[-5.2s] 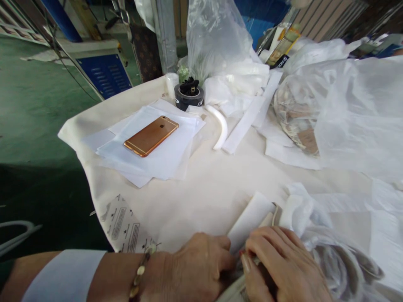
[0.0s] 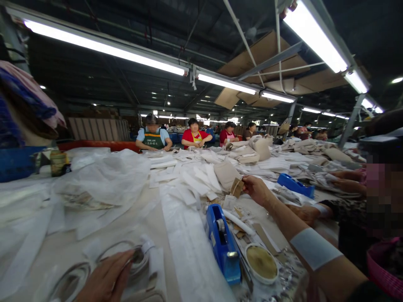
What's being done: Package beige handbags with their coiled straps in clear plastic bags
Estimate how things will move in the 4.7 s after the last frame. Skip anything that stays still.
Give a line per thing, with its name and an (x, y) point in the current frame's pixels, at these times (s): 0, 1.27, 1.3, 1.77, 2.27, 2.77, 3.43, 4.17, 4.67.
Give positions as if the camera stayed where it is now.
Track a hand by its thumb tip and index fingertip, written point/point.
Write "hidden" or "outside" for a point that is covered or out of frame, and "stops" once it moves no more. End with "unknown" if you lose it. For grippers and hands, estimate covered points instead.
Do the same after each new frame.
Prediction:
brown hang tag with string: (237, 188) (186, 271) (186, 273) (175, 293) outside outside outside outside outside
left hand: (126, 271)/(133, 256) outside outside/(174, 300) (159, 286)/(167, 263) (163, 291)/(171, 276) outside/(175, 295) outside (179, 301)/(187, 269) (176, 289)/(185, 283)
right hand: (241, 178)/(243, 180) (191, 238)/(190, 246) (191, 239)/(190, 247) (180, 259)/(181, 263) (167, 281)/(171, 281) (177, 297)/(180, 295) (192, 259)/(198, 265) (182, 263)/(189, 270) (175, 275)/(183, 284)

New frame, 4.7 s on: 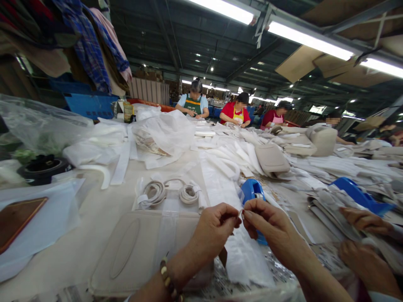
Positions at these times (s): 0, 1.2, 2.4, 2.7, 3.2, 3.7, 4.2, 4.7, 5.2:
left hand: (237, 221)/(242, 221) (235, 219)/(238, 227) (232, 215)/(235, 229) (223, 207)/(226, 214) (194, 186)/(196, 192) unknown
right hand: (242, 211)/(244, 220) (238, 213)/(241, 221) (241, 217)/(237, 219) (221, 228)/(220, 205) (201, 182)/(204, 188) (183, 179)/(182, 179) (184, 183)/(179, 184) (189, 179)/(186, 180) (186, 177)/(184, 175)

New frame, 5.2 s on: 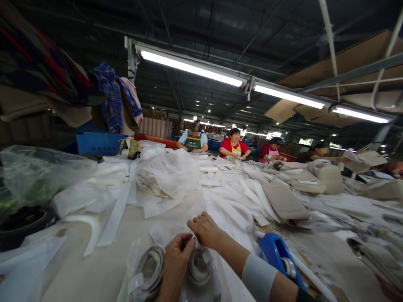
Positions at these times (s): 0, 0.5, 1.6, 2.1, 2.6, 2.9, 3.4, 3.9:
brown hang tag with string: hidden hidden (189, 244) (188, 245) (191, 245) (194, 245) (212, 219) hidden
left hand: (194, 238)/(192, 238) (188, 244)/(188, 226) (188, 243)/(186, 229) (186, 243)/(186, 234) (185, 239)/(183, 237) (183, 238)/(182, 235) (192, 246)/(194, 237) (191, 243)/(194, 234)
right hand: (193, 232)/(190, 230) (198, 233)/(193, 227) (189, 254)/(185, 244) (185, 259)/(186, 234) (200, 242)/(198, 230) (191, 256)/(186, 250) (205, 218)/(209, 220) (217, 284)/(223, 267)

